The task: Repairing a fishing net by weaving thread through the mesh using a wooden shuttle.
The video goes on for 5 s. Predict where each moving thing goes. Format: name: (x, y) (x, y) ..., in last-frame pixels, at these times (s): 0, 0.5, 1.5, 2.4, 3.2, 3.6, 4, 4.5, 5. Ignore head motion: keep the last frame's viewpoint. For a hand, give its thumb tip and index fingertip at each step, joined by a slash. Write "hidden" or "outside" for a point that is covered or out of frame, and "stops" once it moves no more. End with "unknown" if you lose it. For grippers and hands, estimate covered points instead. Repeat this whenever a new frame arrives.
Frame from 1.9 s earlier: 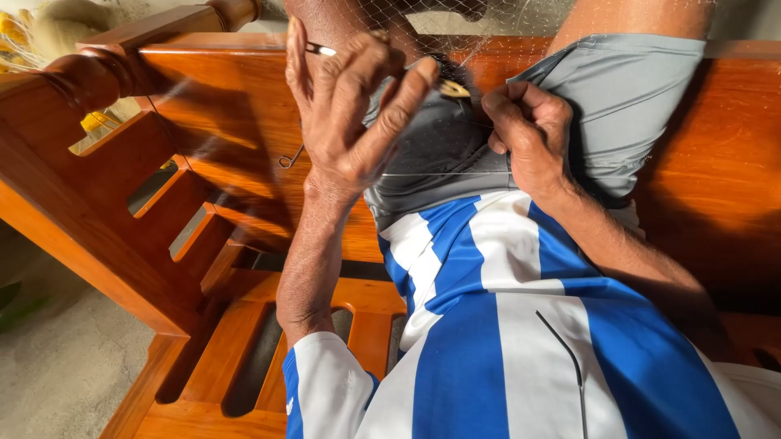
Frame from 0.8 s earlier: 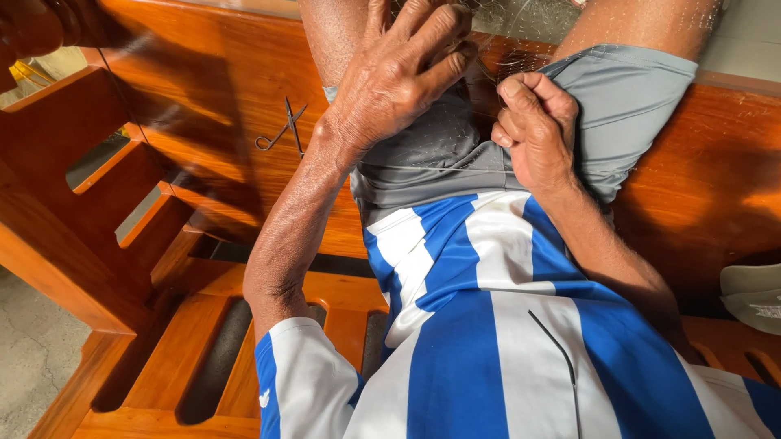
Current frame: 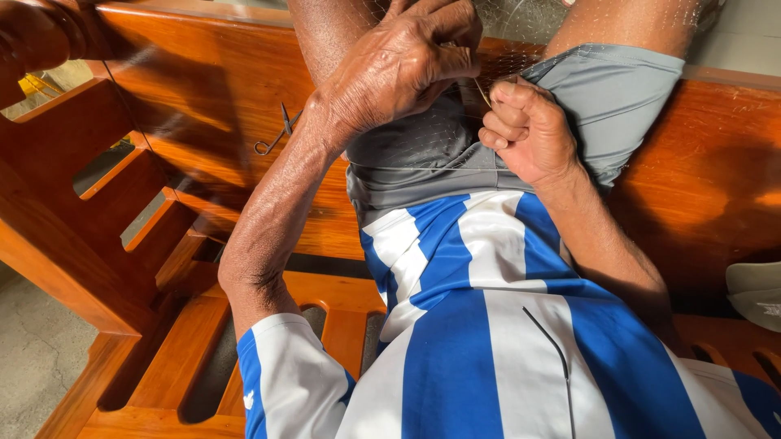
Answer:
wooden netting shuttle: (466, 71) (500, 112) (504, 222) (454, 62) (485, 78) (487, 75) (493, 79) (500, 84) (507, 89)
clear nylon fishing net: (498, 49) (496, 42) (479, 60) (485, 55) (496, 54) (493, 53) (507, 56) stops
left hand: (467, 70)/(468, 77) (504, 108)/(507, 101) (504, 233)/(522, 221) (464, 74)/(465, 69) (500, 64)/(473, 67) (483, 59)/(500, 67) (509, 74)/(513, 47) (511, 77)/(517, 51) (491, 66)/(518, 83)
right hand: (499, 92)/(526, 111) (504, 88)/(502, 98) (452, 149)/(458, 127) (510, 98)/(478, 136) (511, 95)/(484, 140) (507, 97)/(499, 145) (527, 91)/(534, 147) (522, 89)/(531, 145) (505, 94)/(493, 139)

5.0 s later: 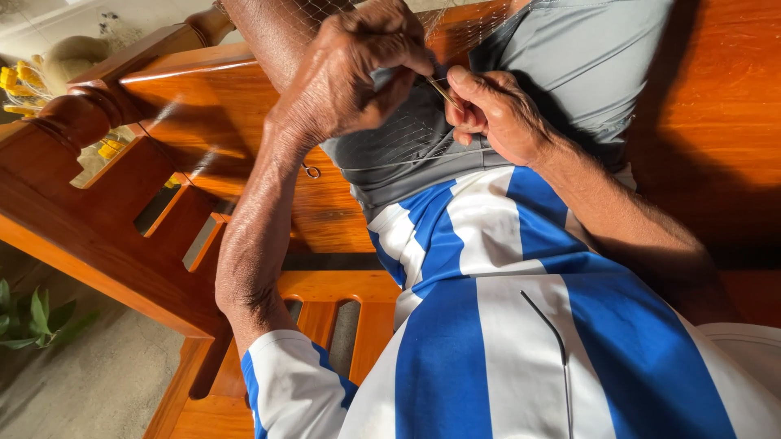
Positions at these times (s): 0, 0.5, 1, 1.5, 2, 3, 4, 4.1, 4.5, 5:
wooden netting shuttle: (427, 77) (432, 91) (390, 204) (390, 181) (384, 178) hidden hidden hidden hidden hidden
clear nylon fishing net: (451, 37) (426, 36) (405, 48) (403, 49) (409, 36) (395, 72) (383, 78) (383, 75) (373, 65) (373, 62)
left hand: (406, 58)/(435, 69) (465, 141)/(480, 113) (459, 241)/(478, 236) (432, 138)/(434, 118) (436, 127)/(436, 134) (384, 124)/(380, 129) (365, 122)/(366, 131) (369, 122)/(365, 130) (388, 143)/(382, 146) (370, 132)/(368, 137)
right hand: (453, 74)/(457, 121) (472, 106)/(472, 109) (463, 99)/(464, 134) (488, 89)/(465, 111) (453, 78)/(437, 74) (425, 82)/(434, 92) (412, 86)/(422, 99) (413, 84)/(422, 94) (415, 79)/(419, 88) (411, 79)/(416, 90)

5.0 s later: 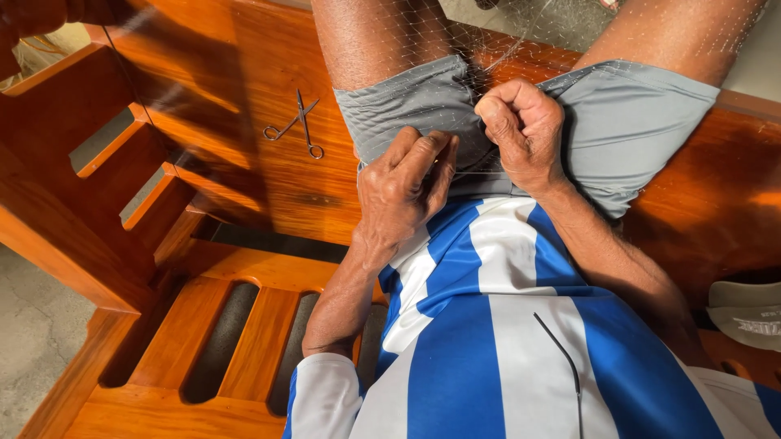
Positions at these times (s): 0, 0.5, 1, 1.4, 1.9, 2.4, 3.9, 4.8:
wooden netting shuttle: hidden hidden hidden hidden hidden (419, 136) (489, 121) (463, 215)
clear nylon fishing net: (464, 71) (450, 68) (439, 79) (458, 93) (467, 87) (478, 82) (482, 64) (464, 91)
left hand: (452, 145)/(448, 148) (389, 229)/(392, 218) (394, 225)/(398, 221) (357, 168)/(355, 174) (498, 277)/(508, 263) (428, 140)/(463, 121) (508, 164)/(513, 120) (467, 187)/(484, 165)
right hand: (483, 98)/(479, 109) (486, 98)/(483, 107) (463, 138)/(460, 106) (452, 151)/(456, 153) (470, 153)/(491, 127) (511, 120)/(484, 143) (500, 122)/(506, 146) (494, 117)/(491, 126)

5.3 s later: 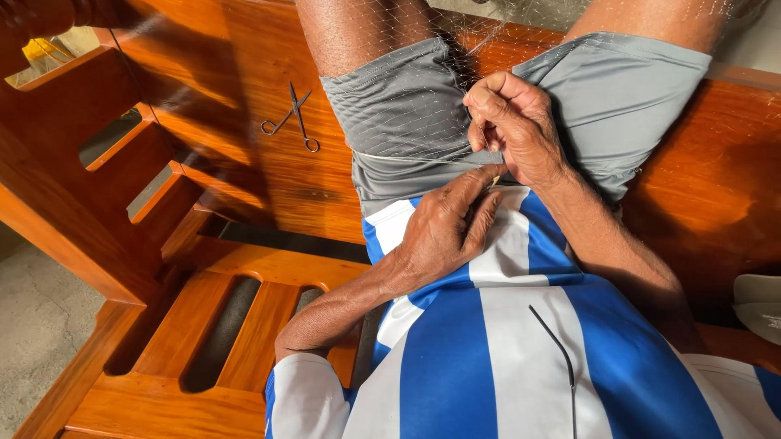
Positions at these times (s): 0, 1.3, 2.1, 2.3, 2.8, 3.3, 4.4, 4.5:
wooden netting shuttle: (476, 205) (458, 216) (367, 62) (370, 59) (414, 84) (470, 157) (389, 70) (389, 72)
clear nylon fishing net: (451, 67) (452, 72) (450, 73) (449, 74) (468, 68) (456, 58) (468, 64) (467, 64)
left hand: (497, 198)/(504, 168) (459, 227)/(487, 198) (401, 68)/(412, 66) (410, 63)/(412, 63) (423, 86)/(450, 69) (491, 164)/(486, 158) (403, 72)/(424, 57) (399, 78)/(423, 60)
right hand: (474, 93)/(470, 105) (472, 123)/(489, 112) (498, 83)/(482, 102) (505, 78)/(486, 100) (511, 64)/(489, 94) (498, 85)/(491, 90) (495, 91)/(476, 107) (496, 88)/(475, 100)

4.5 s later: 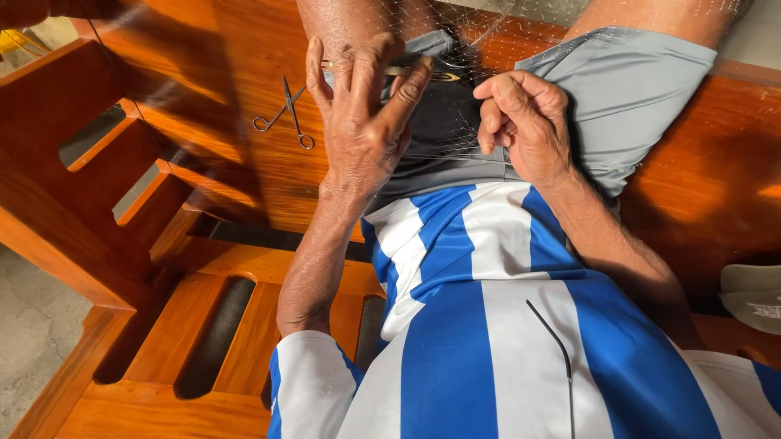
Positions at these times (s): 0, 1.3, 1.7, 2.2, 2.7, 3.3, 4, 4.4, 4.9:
wooden netting shuttle: (393, 69) (480, 108) (424, 194) (428, 148) (446, 178) (358, 81) (342, 84) (348, 81) (338, 87)
clear nylon fishing net: (470, 61) (478, 50) (462, 66) (459, 78) (458, 84) (431, 88) (435, 80) (438, 78) (434, 85)
left hand: (403, 76)/(428, 57) (495, 126)/(515, 92) (427, 185)/(442, 173) (447, 148)/(447, 142) (466, 176)/(478, 161) (390, 67)/(391, 81) (396, 82)/(383, 100) (399, 80)/(390, 91) (390, 73)/(376, 101)
right hand: (500, 86)/(478, 98) (499, 92)/(496, 108) (501, 76)/(481, 85) (481, 88)/(472, 99) (484, 95)/(474, 106) (465, 96)/(449, 85) (455, 92)/(449, 99) (464, 80)/(455, 88) (464, 81)/(460, 92)

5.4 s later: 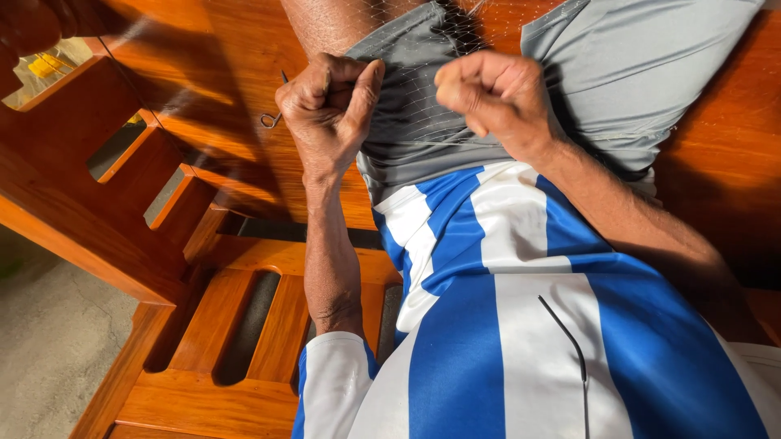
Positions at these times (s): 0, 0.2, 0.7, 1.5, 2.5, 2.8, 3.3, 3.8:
wooden netting shuttle: (325, 80) (320, 77) (399, 164) (430, 194) (409, 95) (401, 55) (430, 10) (423, 12)
clear nylon fishing net: (422, 63) (430, 67) (445, 48) (444, 49) (450, 56) (465, 40) (459, 45) (454, 46)
left hand: (377, 63)/(367, 93) (376, 65)/(367, 86) (419, 154)/(419, 142) (468, 171)/(465, 173) (284, 28)/outside (399, 77)/(428, 38) (420, 0)/outside (399, 6)/outside
right hand: (444, 89)/(437, 83) (451, 96)/(459, 96) (448, 102)/(461, 80) (449, 104)/(440, 95) (490, 54)/(473, 60) (489, 48)/(482, 63) (483, 59)/(474, 76) (479, 71)/(472, 85)

